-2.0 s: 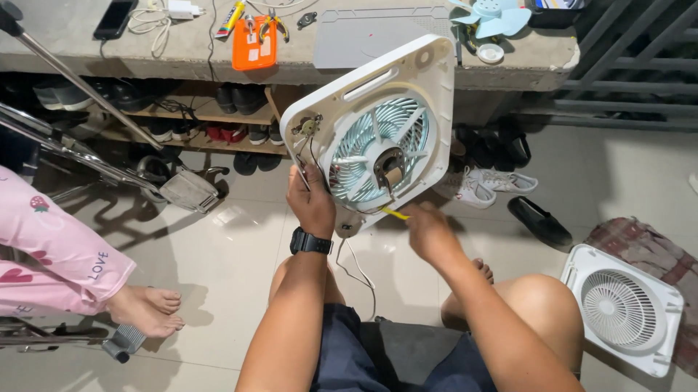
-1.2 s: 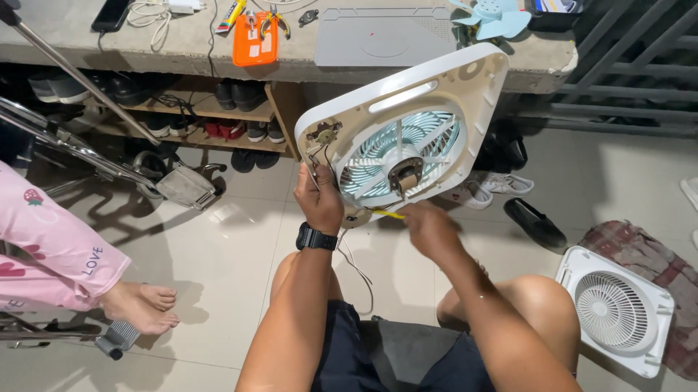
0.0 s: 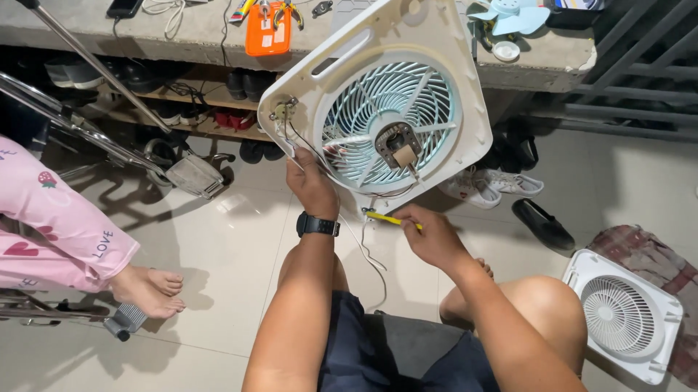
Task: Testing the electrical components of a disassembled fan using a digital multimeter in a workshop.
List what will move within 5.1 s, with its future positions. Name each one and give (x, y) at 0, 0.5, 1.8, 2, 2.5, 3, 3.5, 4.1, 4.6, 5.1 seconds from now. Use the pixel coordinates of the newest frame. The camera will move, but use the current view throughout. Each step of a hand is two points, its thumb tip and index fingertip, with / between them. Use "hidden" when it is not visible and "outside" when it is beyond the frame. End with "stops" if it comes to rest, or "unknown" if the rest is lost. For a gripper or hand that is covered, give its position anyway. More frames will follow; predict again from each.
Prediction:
white box fan housing with motor: (382, 109) (380, 110) (377, 120) (372, 128) (369, 124) (371, 130) (370, 129) (373, 137) (379, 149) (376, 144)
yellow toothbrush: (390, 220) (404, 223) (423, 197) (461, 183) (473, 178) (462, 174) (462, 182) (470, 175) (466, 203) (504, 178)
white power cord with plug: (373, 264) (377, 261) (381, 261) (379, 264) (379, 267) (379, 268) (379, 267) (376, 269) (366, 276) (359, 273)
left hand: (297, 150)/(312, 147) (298, 153)/(312, 153) (302, 154)/(314, 151) (300, 149)/(312, 147) (291, 151)/(303, 150) (293, 152)/(307, 155) (295, 151)/(308, 156) (304, 146)/(316, 151) (315, 147)/(325, 152) (305, 148)/(316, 158)
right hand: (405, 223)/(394, 217) (421, 226)/(411, 220) (439, 208)/(430, 197) (473, 191)/(466, 183) (486, 184)/(485, 180) (474, 185)/(469, 167) (475, 195)/(465, 184) (487, 187)/(474, 176) (477, 212)/(477, 216) (498, 180)/(491, 191)

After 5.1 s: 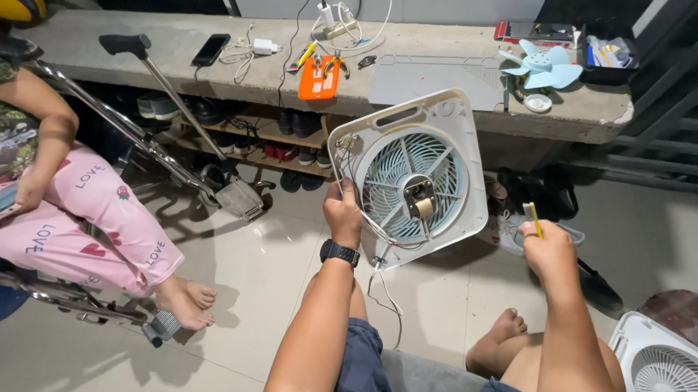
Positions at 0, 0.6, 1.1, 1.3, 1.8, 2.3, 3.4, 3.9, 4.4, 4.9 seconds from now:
white box fan housing with motor: (409, 180) (421, 197) (424, 201) (415, 176) (493, 205) (440, 183) (457, 125) (447, 88) (443, 61) (440, 59)
yellow toothbrush: (536, 221) (526, 208) (498, 201) (500, 187) (518, 195) (542, 207) (535, 184) (526, 145) (505, 122) (528, 99)
white power cord with plug: (384, 302) (402, 311) (402, 301) (398, 286) (402, 258) hidden (414, 234) (385, 184) (382, 157) (379, 130)
left hand: (344, 179)/(353, 189) (349, 186)/(346, 192) (370, 186)/(366, 192) (361, 165)/(357, 169) (423, 208)/(445, 181) (378, 164)/(381, 159) (404, 107)/(402, 108) (392, 59)/(384, 65) (391, 75)/(383, 70) (379, 85)/(374, 82)
right hand: (530, 223)/(523, 233) (519, 211)/(510, 206) (496, 202)/(490, 204) (498, 187)/(493, 185) (563, 200)/(537, 192) (544, 173)/(510, 174) (526, 161)/(526, 185) (516, 135)/(506, 137) (500, 107)/(491, 112) (531, 108)/(529, 108)

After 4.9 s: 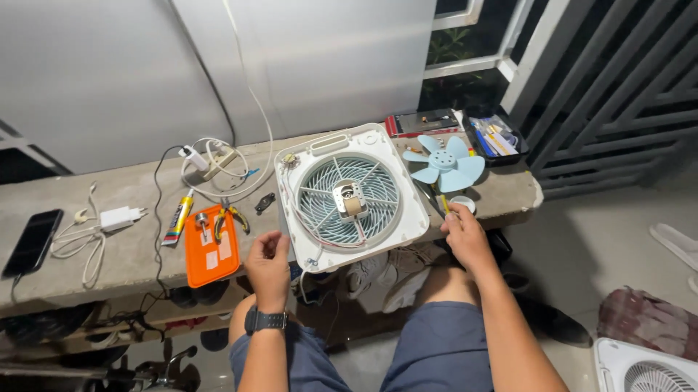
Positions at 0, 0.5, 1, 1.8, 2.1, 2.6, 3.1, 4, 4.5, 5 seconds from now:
yellow toothbrush: (445, 205) (490, 192) stops
white power cord with plug: (304, 289) hidden hidden hidden hidden (298, 292) (294, 307) (308, 308) (311, 277) (380, 279)
left hand: (285, 236)/(278, 232) (291, 233)/(301, 256) (336, 243)/(335, 237) (281, 277)/(308, 253) (281, 280)/(303, 267) (277, 298)/(288, 292) (287, 335)/(278, 315) (246, 314)/(265, 296) (350, 323)/(360, 329) (272, 299)/(287, 289)
right hand: (452, 213)/(447, 208) (494, 200)/(488, 199) (487, 220)/(483, 218) (347, 280)/(324, 254) (332, 316)/(321, 302) (327, 314)/(328, 293) (296, 311)/(291, 309) (333, 315)/(335, 330) (304, 304)/(293, 294) (394, 294)/(380, 277)

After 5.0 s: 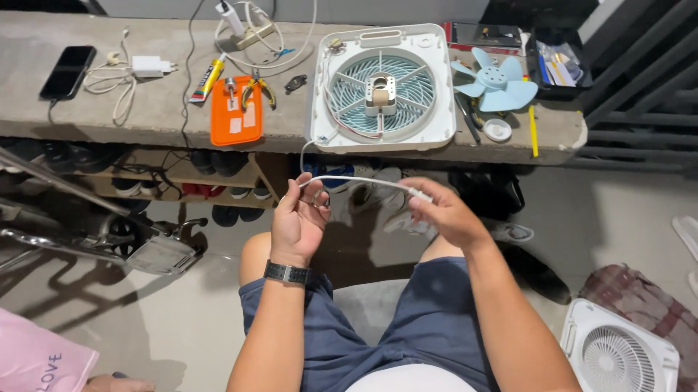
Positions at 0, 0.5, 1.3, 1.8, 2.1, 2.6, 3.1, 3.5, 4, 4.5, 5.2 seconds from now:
white power cord with plug: (398, 188) (428, 203) (389, 210) (386, 216) (376, 214) (378, 215) (373, 215) stops
left hand: (291, 181)/(307, 175) (362, 206)/(366, 212) (389, 230)/(391, 238) (386, 237)/(381, 237) (369, 213)/(367, 207) (373, 220)/(367, 214) (367, 217)/(361, 216) (364, 215)/(355, 205) (367, 216)/(359, 215) stops
right hand: (410, 201)/(400, 184) (421, 208)/(426, 187) (379, 219)/(378, 215) (388, 216)/(376, 204) (378, 224)/(367, 201) (373, 222)/(371, 206) (373, 219)/(364, 211) (372, 214)/(364, 202) (374, 220)/(368, 209) (375, 221)/(368, 213) (372, 217)/(365, 207)

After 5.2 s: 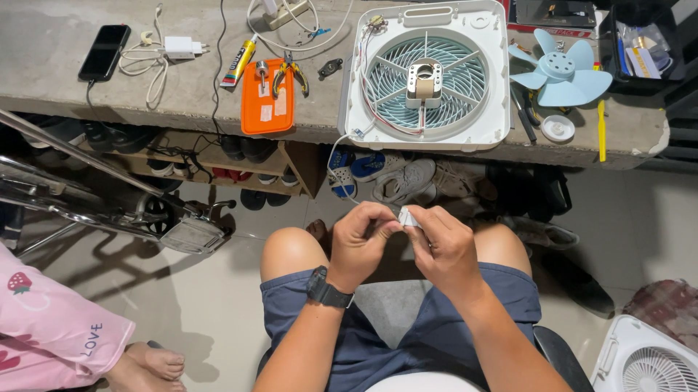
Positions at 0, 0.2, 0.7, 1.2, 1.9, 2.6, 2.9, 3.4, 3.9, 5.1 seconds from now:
white power cord with plug: (408, 217) (406, 205) (395, 212) (399, 219) (387, 205) (389, 212) (387, 210) (385, 209) (384, 209) (402, 139)
left hand: (402, 222)/(394, 220) (389, 221)/(378, 193) (385, 217)/(380, 209) (396, 218)/(387, 222) (373, 208)/(379, 198) (367, 202)/(381, 197) (361, 194)/(379, 191) (362, 192)/(377, 195) (366, 192)/(377, 193) (363, 199)/(369, 218)
right hand: (407, 222)/(401, 212) (405, 210)/(403, 195) (393, 220)/(391, 204) (401, 225)/(397, 219) (389, 212)/(385, 204) (383, 222)/(380, 209) (379, 219)/(382, 211) (379, 219)/(382, 213) (372, 221)/(371, 212) (391, 83)/(399, 76)

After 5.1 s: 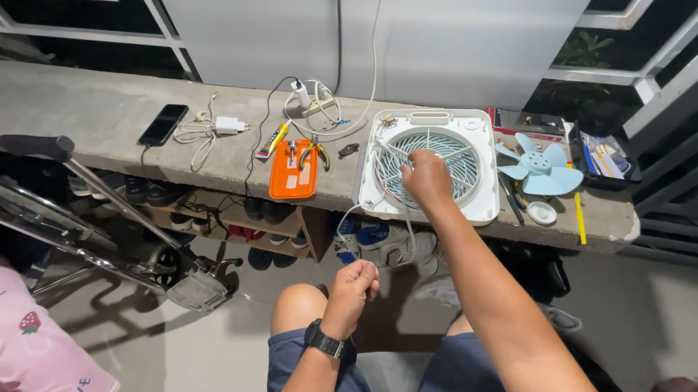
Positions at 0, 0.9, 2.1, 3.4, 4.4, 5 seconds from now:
white fan grille cover: outside outside outside (575, 310) (575, 310) hidden
white power cord with plug: (408, 212) (379, 242) (379, 242) (379, 242) hidden hidden
left hand: (373, 263)/(376, 281) outside/(528, 382) outside (562, 371)/(555, 369) outside unknown
right hand: (401, 166)/(408, 161) (578, 378)/(568, 366) outside (577, 364)/(571, 358) outside unknown

